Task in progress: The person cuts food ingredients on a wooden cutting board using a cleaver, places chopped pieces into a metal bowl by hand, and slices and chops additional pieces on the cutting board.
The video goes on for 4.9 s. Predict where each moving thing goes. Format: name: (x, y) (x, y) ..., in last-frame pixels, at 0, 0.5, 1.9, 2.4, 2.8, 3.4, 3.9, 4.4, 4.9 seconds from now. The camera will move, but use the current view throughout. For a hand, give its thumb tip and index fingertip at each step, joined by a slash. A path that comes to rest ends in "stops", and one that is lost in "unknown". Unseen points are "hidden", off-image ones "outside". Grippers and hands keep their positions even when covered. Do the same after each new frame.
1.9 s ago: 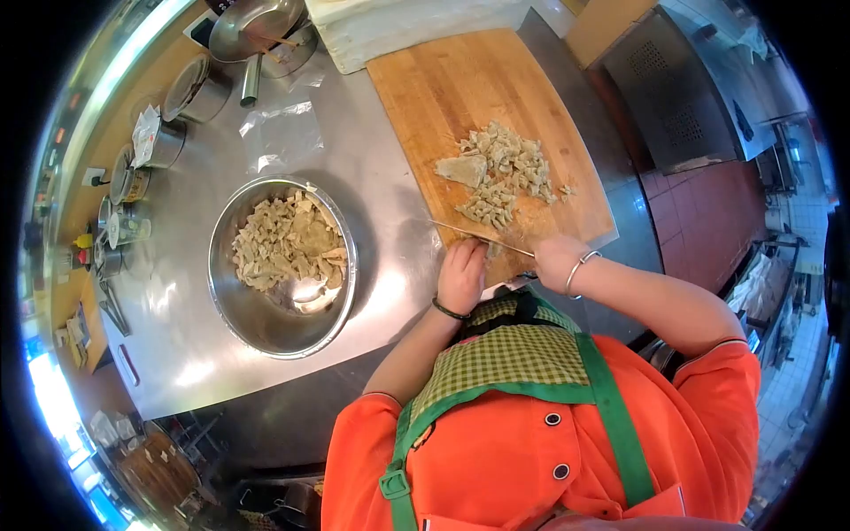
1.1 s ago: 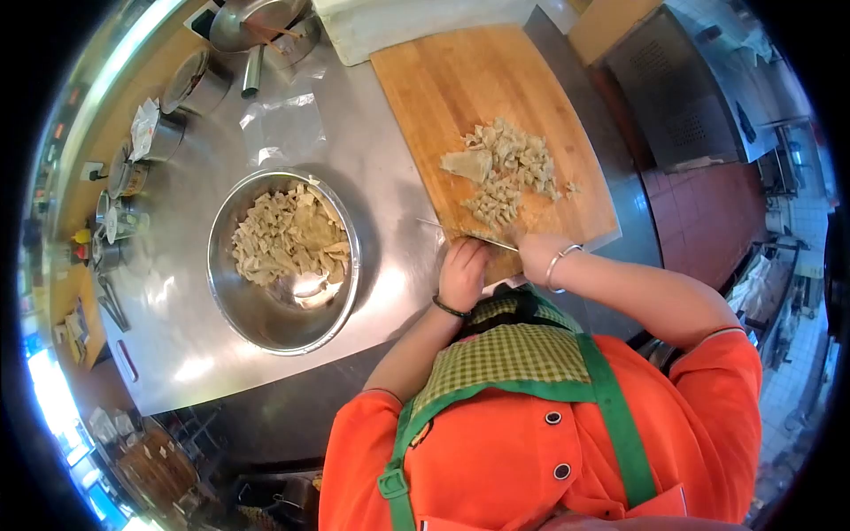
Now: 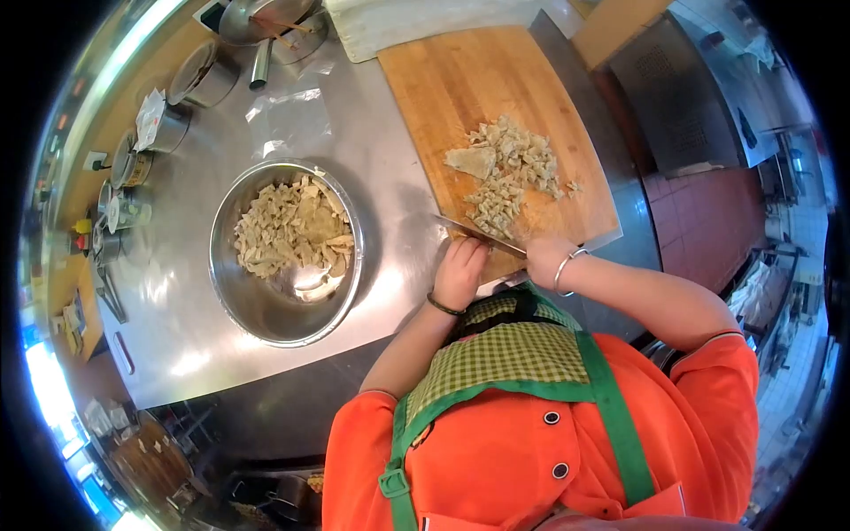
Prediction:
steel cleaver with orange handle: (486, 236) (482, 235) (514, 175) (502, 208) (478, 196) (469, 211) (550, 212) (510, 208) (513, 186)
pile of chopped pale meat: (513, 166) (513, 166) (514, 149) (509, 161) stops
flat slab of pale meat: (471, 161) (471, 161) (501, 210) (504, 209) (483, 203) (487, 202) (500, 213) (494, 218) (491, 210)
left hand: (482, 263)/(486, 248) (479, 264)/(485, 249) (495, 214)/(500, 197) (510, 237)/(513, 217) (507, 240)/(509, 225) (502, 245)/(506, 228) (496, 240)/(504, 215) (510, 238)/(510, 221) (496, 225)/(497, 213)
right hand: (529, 265)/(534, 264) (520, 267)/(529, 265) (545, 204)/(553, 202) (557, 233)/(553, 230) (509, 216)/(508, 212) (522, 233)/(520, 234) (581, 249)/(579, 239) (543, 237)/(543, 233) (551, 222)/(546, 205)

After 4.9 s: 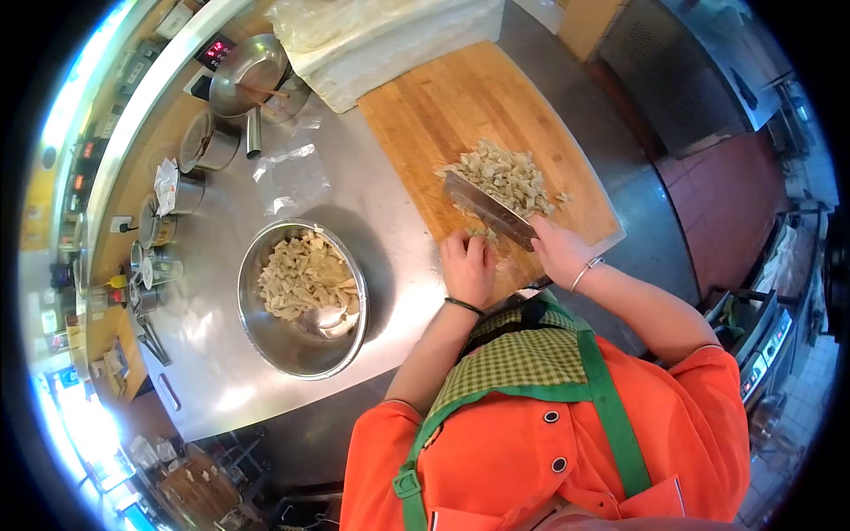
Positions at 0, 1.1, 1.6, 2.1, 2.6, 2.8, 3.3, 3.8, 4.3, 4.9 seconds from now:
steel cleaver with orange handle: (494, 212) (448, 232) (448, 238) (455, 239) (466, 236) (473, 241) (469, 245) (469, 249) (463, 250) (447, 255)
flat slab of pale meat: (478, 239) (469, 242) (465, 246) (467, 245) (471, 246) (474, 243) (474, 244) (474, 246) (474, 252) (466, 258)
left hand: (486, 251)/(484, 240) (487, 261)/(483, 244) (486, 264)/(485, 249) (486, 264)/(483, 250) (485, 270)/(484, 255) (485, 269)/(480, 251) (484, 268)/(479, 252) (484, 272)/(480, 256) (483, 273)/(480, 260) (480, 283)/(480, 267)
right hand: (536, 242)/(530, 226) (501, 253)/(492, 242) (503, 261)/(490, 247) (504, 259)/(493, 247) (502, 253)/(488, 240) (517, 258)/(502, 243) (521, 266)/(506, 252) (518, 264)/(502, 247) (517, 271)/(504, 256) (502, 275)/(487, 261)

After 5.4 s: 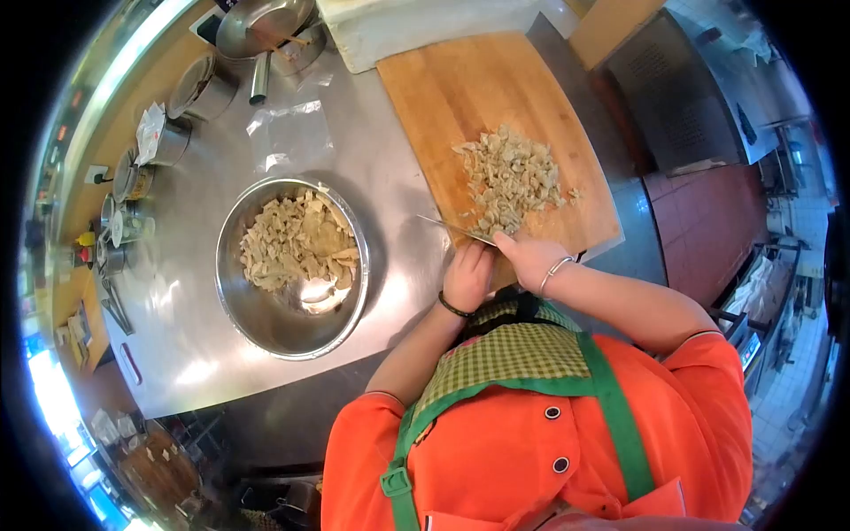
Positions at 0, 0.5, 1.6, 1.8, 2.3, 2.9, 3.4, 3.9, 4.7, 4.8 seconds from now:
steel cleaver with orange handle: (464, 231) (473, 233) (512, 190) (606, 171) (547, 205) (532, 188) (316, 266) (530, 144) (537, 187) (529, 201)
pile of chopped pale meat: (511, 177) (511, 177) (511, 177) (511, 177) (505, 169) (509, 169) (273, 262) (306, 277) stops
flat slab of pale meat: (479, 236) (486, 232) (501, 223) hidden hidden hidden hidden hidden hidden hidden
left hand: (489, 266)/(491, 251) (487, 265)/(490, 250) (509, 255)/(488, 208) (522, 227)/(496, 172) (554, 207)/(535, 168) (549, 209)/(541, 179) (300, 279)/(272, 273) (460, 211)/(445, 182) (534, 216)/(519, 178) (539, 220)/(519, 182)
right hand: (515, 266)/(503, 245) (519, 262)/(504, 240) (547, 228)/(551, 204) (608, 198)/(613, 189) (546, 228)/(548, 214) (546, 242)/(546, 211) (355, 292)/(337, 270) (550, 181)/(545, 160) (558, 215)/(557, 198) (550, 233)/(553, 214)

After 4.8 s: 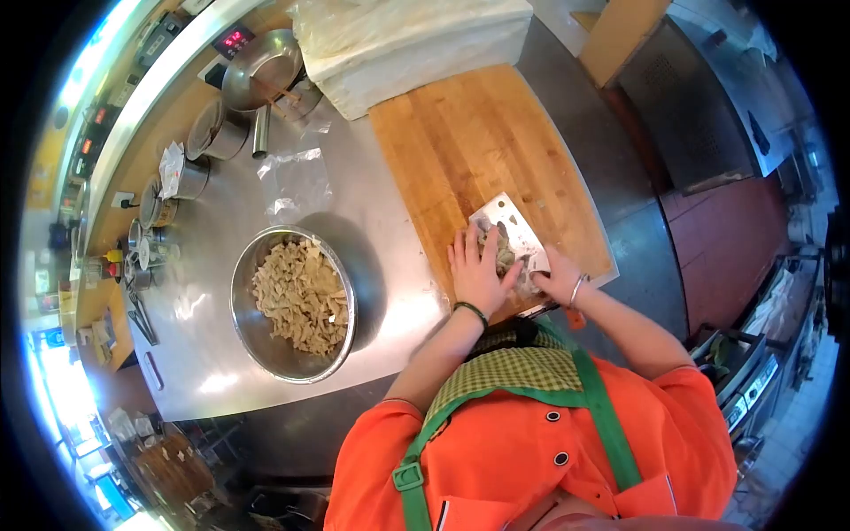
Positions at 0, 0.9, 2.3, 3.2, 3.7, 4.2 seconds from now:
steel cleaver with orange handle: (514, 243) (296, 273) (371, 250) (513, 219) (496, 242) (459, 234)
thick chunk of grayish meat: hidden hidden (279, 291) (501, 249) (493, 244) (487, 239)
left hand: (518, 264)/(497, 228) (311, 318)/(304, 310) (286, 310)/(264, 287) (498, 266)/(505, 243) (506, 263)/(500, 245) (503, 264)/(501, 249)
right hand: (533, 275)/(539, 255) (333, 298)/(323, 261) (411, 284)/(400, 261) (558, 254)/(550, 231) (568, 272)/(545, 250) (514, 250)/(502, 239)

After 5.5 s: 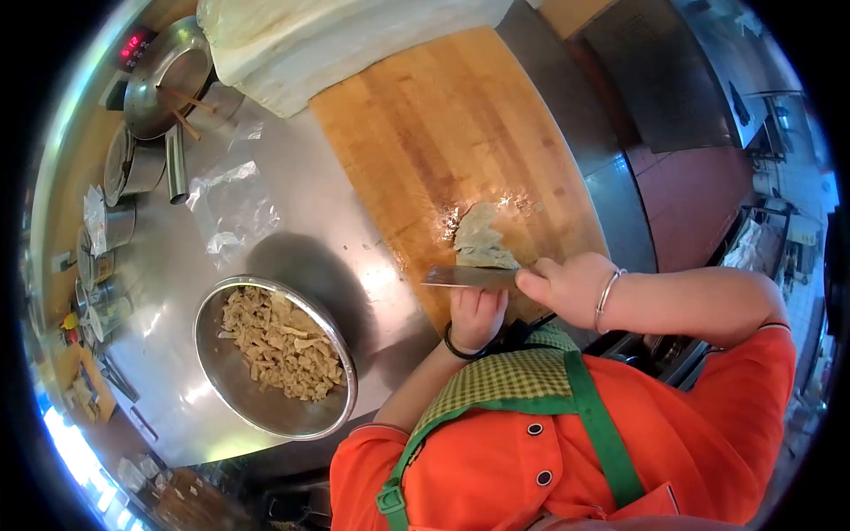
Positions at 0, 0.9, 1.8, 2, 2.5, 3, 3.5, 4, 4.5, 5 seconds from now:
steel cleaver with orange handle: (474, 276) (494, 269) (469, 261) (481, 261) (463, 281) (481, 268) (479, 266) (473, 243) (528, 258) (522, 271)
thick chunk of grayish meat: (482, 260) (486, 260) (486, 260) (486, 264) (481, 267) (489, 265) (489, 265) (497, 310) (493, 312) (475, 301)
left hand: (503, 284)/(499, 274) (473, 270)/(461, 265) (508, 298)/(516, 274) (499, 295)/(503, 273) (493, 298)/(499, 282) (463, 279)/(448, 276) (460, 277)/(453, 273) (500, 333)/(505, 313) (491, 330)/(491, 301) (472, 320)/(475, 303)
right hand: (549, 298)/(532, 282) (563, 277)/(560, 266) (542, 262)/(535, 254) (562, 264)/(557, 259) (540, 280)/(531, 270) (536, 268)/(531, 266) (527, 266)/(521, 260) (522, 271)/(520, 261) (571, 300)/(571, 293) (568, 314)/(570, 303)

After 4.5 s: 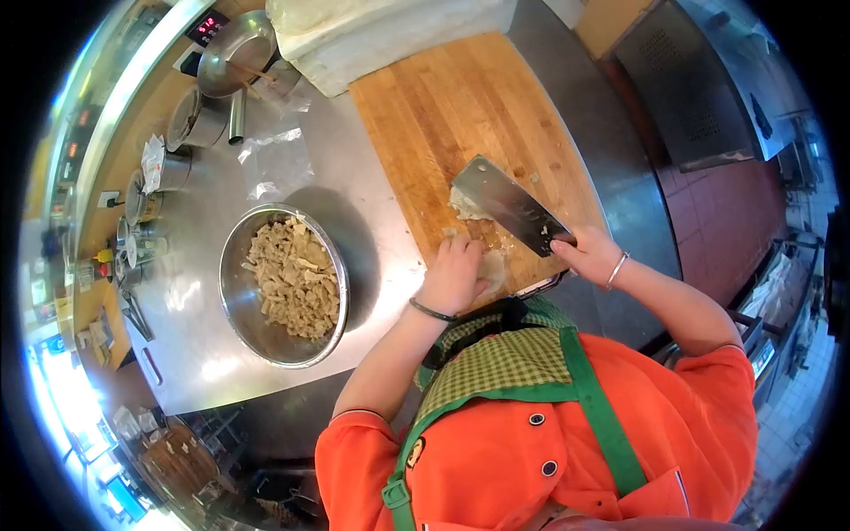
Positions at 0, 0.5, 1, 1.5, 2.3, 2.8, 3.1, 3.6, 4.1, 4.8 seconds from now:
steel cleaver with orange handle: (513, 207) (503, 212) (474, 244) (441, 237) (431, 230) (455, 264) (458, 248) (459, 254) (465, 242) (452, 268)
thick chunk of grayish meat: (486, 268) (467, 250) (466, 253) (468, 248) (462, 249) (472, 253) stops
left hand: (481, 283)/(481, 250) (461, 263)/(461, 240) (471, 287)/(477, 268) (472, 278)/(475, 260) (466, 284)/(472, 265) (452, 267)/(453, 243) (444, 249)/(442, 243) (447, 255)/(447, 249) (449, 245)/(449, 241) (434, 271)/(425, 265)
right hand: (553, 247)/(557, 248) (546, 256)/(552, 250) (530, 272)/(528, 262) (497, 258)/(491, 246) (474, 246)/(477, 240) (517, 281)/(508, 269) (507, 268)/(500, 257) (498, 267)/(492, 260) (508, 259)/(493, 245) (505, 278)/(504, 270)

